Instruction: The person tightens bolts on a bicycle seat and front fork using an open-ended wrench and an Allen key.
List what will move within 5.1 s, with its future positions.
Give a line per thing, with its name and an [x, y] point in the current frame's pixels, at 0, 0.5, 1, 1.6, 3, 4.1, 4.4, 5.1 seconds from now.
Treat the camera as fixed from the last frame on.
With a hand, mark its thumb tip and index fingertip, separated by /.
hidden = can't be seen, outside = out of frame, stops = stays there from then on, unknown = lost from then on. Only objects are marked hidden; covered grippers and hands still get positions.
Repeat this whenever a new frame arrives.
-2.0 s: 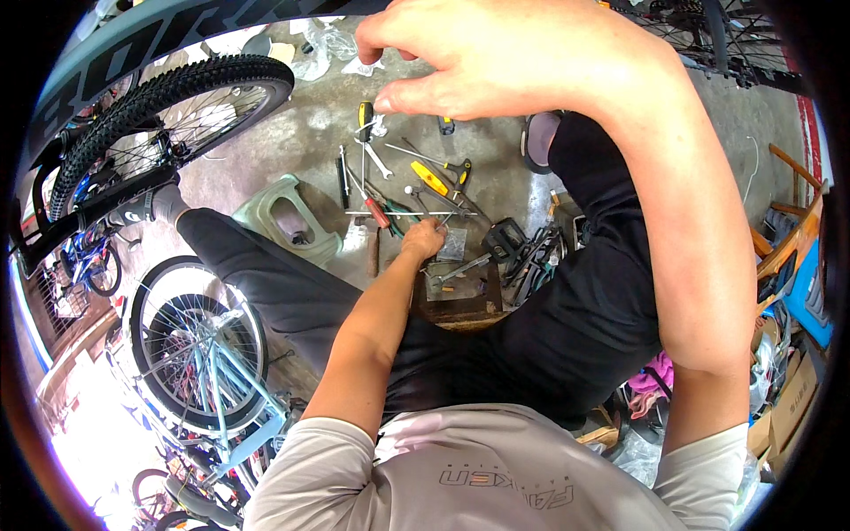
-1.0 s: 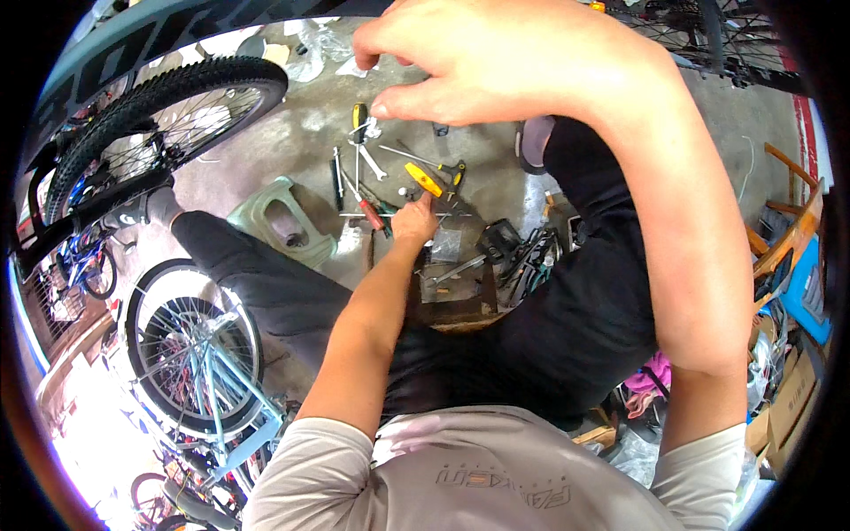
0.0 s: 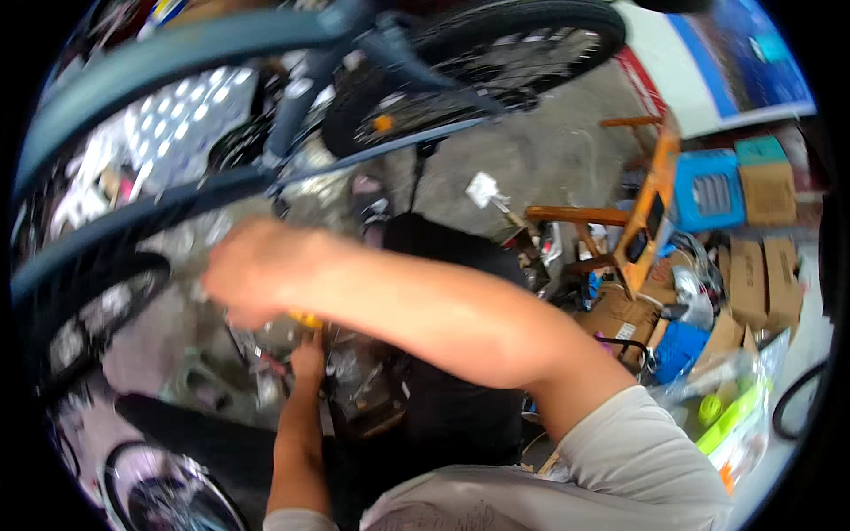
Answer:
yellow and black T-handle Allen key: hidden hidden [272, 406] [292, 400] [182, 530] [107, 414] stops
gray-blue mountain bike: [226, 189] [226, 189] [226, 189] [226, 189] [226, 189] hidden hidden [116, 164]
left hand: [316, 347]/[318, 327] [343, 369]/[335, 361] [277, 339]/[266, 331] [317, 361]/[312, 354] [181, 389]/[181, 378] [113, 350]/[107, 348] stops
right hand: [244, 315]/[245, 291] [253, 287]/[235, 257] [275, 268]/[260, 237] [256, 288]/[252, 241] [146, 353]/[125, 348] unknown

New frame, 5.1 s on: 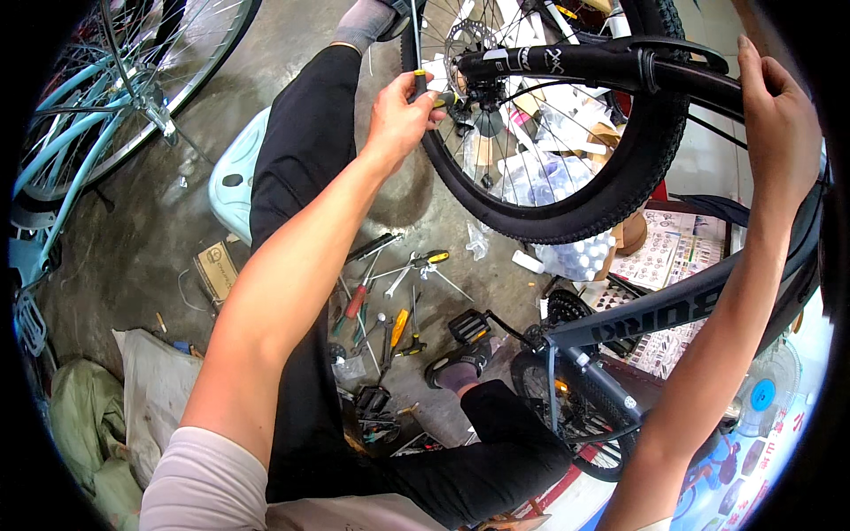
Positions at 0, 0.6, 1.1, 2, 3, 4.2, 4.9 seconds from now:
gray-blue mountain bike: [644, 316] [645, 313] [649, 314] [642, 315] [640, 312] [651, 334] [624, 351]
left hand: [435, 91]/[430, 80] [437, 90]/[432, 78] [444, 100]/[445, 99] [460, 116]/[456, 118] [443, 106]/[433, 105] [438, 94]/[419, 113] [435, 89]/[420, 110]
right hand: [739, 63]/[745, 52] [739, 49]/[750, 63] [741, 52]/[747, 93] [741, 41]/[747, 87] [735, 34]/[740, 70] [732, 55]/[741, 57] [730, 48]/[735, 63]

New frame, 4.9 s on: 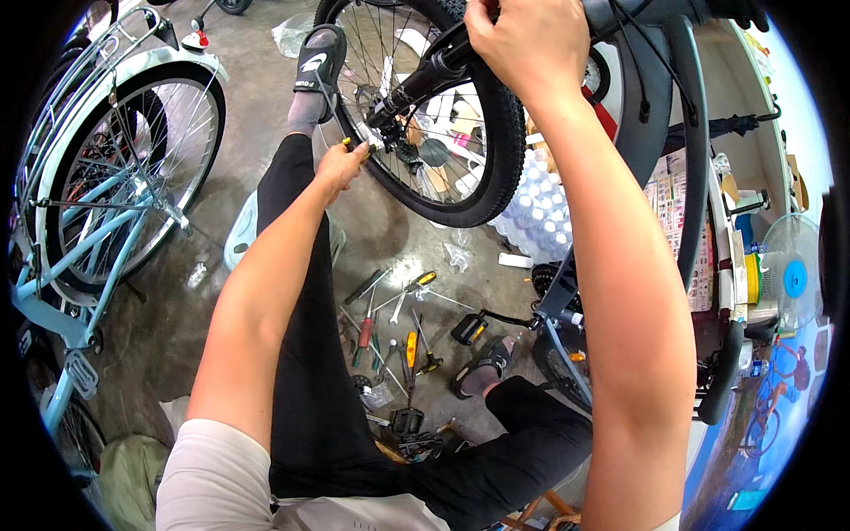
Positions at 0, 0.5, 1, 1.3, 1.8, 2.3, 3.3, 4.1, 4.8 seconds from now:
yellow and black T-handle Allen key: [351, 146] [351, 144] [354, 145] [346, 147] [359, 204] [562, 397] [584, 423] [589, 417] [584, 425]
gray-blue mountain bike: [568, 276] [565, 269] [565, 269] [561, 270] [615, 198] [617, 321] [578, 294] stops
left hand: [366, 141]/[362, 161] [379, 156]/[367, 162] [369, 140]/[357, 161] [351, 135]/[354, 156] [361, 206]/[352, 190] [553, 401]/[568, 391] [659, 308]/[662, 295] stops
right hand: outside/[499, 4] outside/[498, 2] outside outside [463, 25]/outside [555, 410]/[581, 387] [588, 427]/[588, 423] stops

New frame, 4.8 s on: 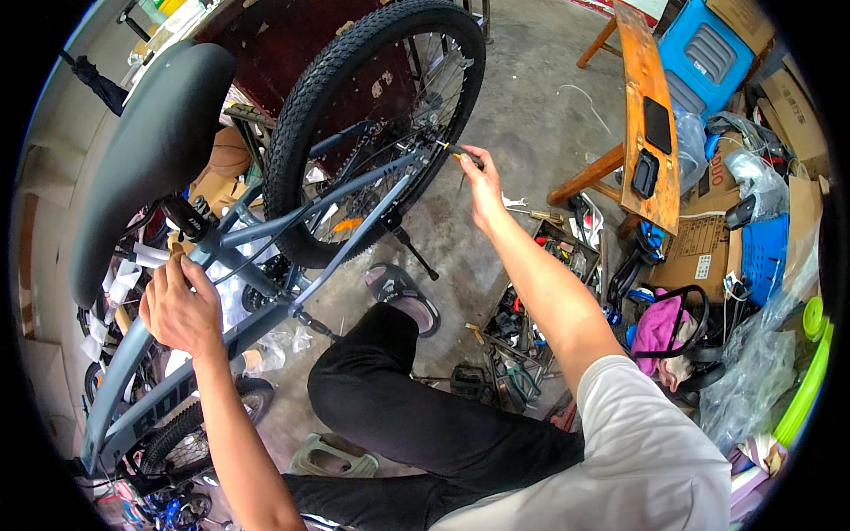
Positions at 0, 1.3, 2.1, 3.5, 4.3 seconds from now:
yellow and black T-handle Allen key: [469, 158] [470, 158] [467, 155] [503, 228] hidden
gray-blue mountain bike: [239, 337] [242, 334] [241, 334] [207, 367] [209, 362]
left hand: [182, 260]/[176, 254] [183, 257]/[177, 257] [185, 251]/[182, 258] [191, 245]/[187, 256] [211, 249]/[189, 237]
right hand: [464, 157]/[463, 150] [465, 151]/[473, 156] [465, 164]/[475, 153] [499, 233]/[496, 223] [265, 205]/[259, 174]

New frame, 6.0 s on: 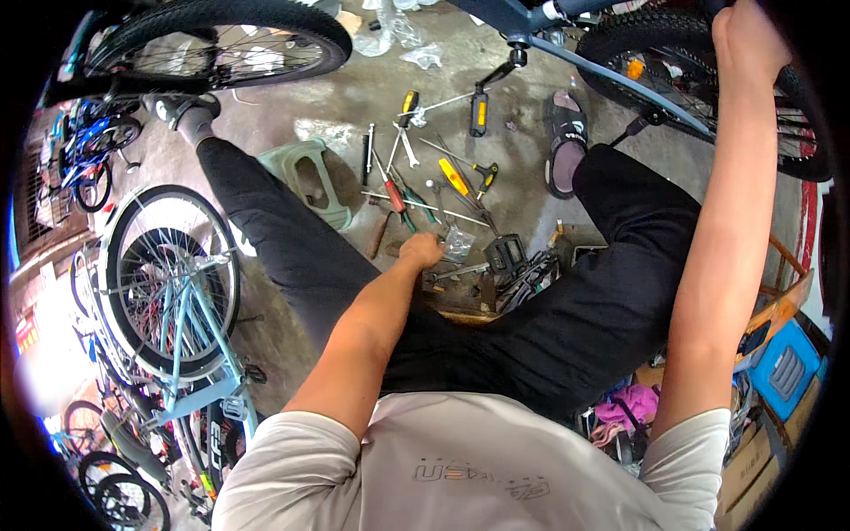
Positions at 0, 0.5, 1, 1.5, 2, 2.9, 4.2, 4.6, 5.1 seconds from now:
dark open-ended wrench: [461, 202] [461, 202] [446, 204] [433, 206] [425, 208] [429, 211] [383, 201] [372, 228] [378, 187]
left hand: [442, 245]/[436, 243] [452, 215]/[461, 199] [459, 219]/[466, 209] [430, 211]/[425, 202] [417, 218]/[415, 206] [425, 225]/[421, 210] [382, 222]/[378, 217] [373, 247]/[370, 242] [370, 222]/[366, 207]

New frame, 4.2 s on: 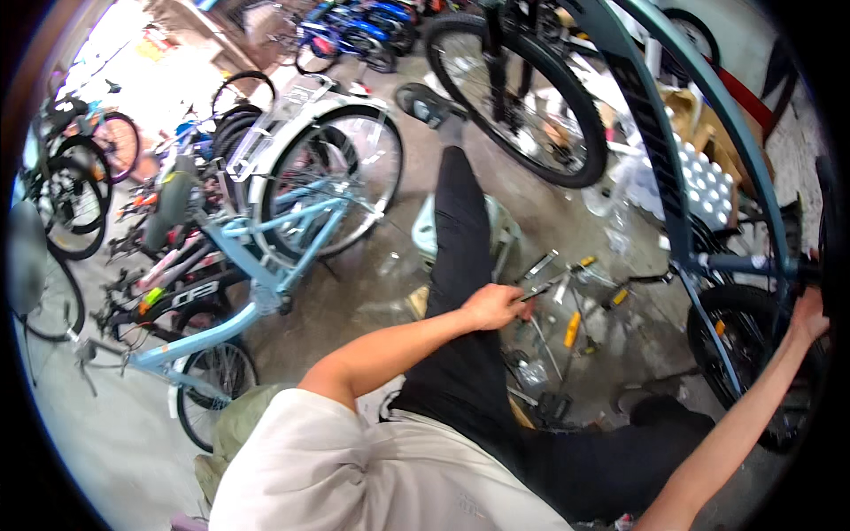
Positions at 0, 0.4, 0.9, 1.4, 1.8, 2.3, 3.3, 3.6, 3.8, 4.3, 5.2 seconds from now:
dark open-ended wrench: [534, 293] [507, 304] [551, 281] [763, 200] [778, 191] [767, 191] [769, 196] [765, 212] [765, 223] [772, 255] [736, 248]
gray-blue mountain bike: [664, 179] [641, 180] [643, 155] [609, 98] [597, 79] [611, 113] [630, 153] [630, 162] [637, 165] [631, 160] [624, 157]
left hand: [523, 305]/[518, 301] [498, 315]/[495, 312] [531, 296]/[533, 287] [747, 189]/[732, 172] [767, 178]/[758, 161] [751, 183]/[744, 170] [755, 195]/[743, 188] [754, 214]/[743, 214] [752, 227]/[741, 232] [767, 265]/[762, 295] [726, 252]/[708, 260]

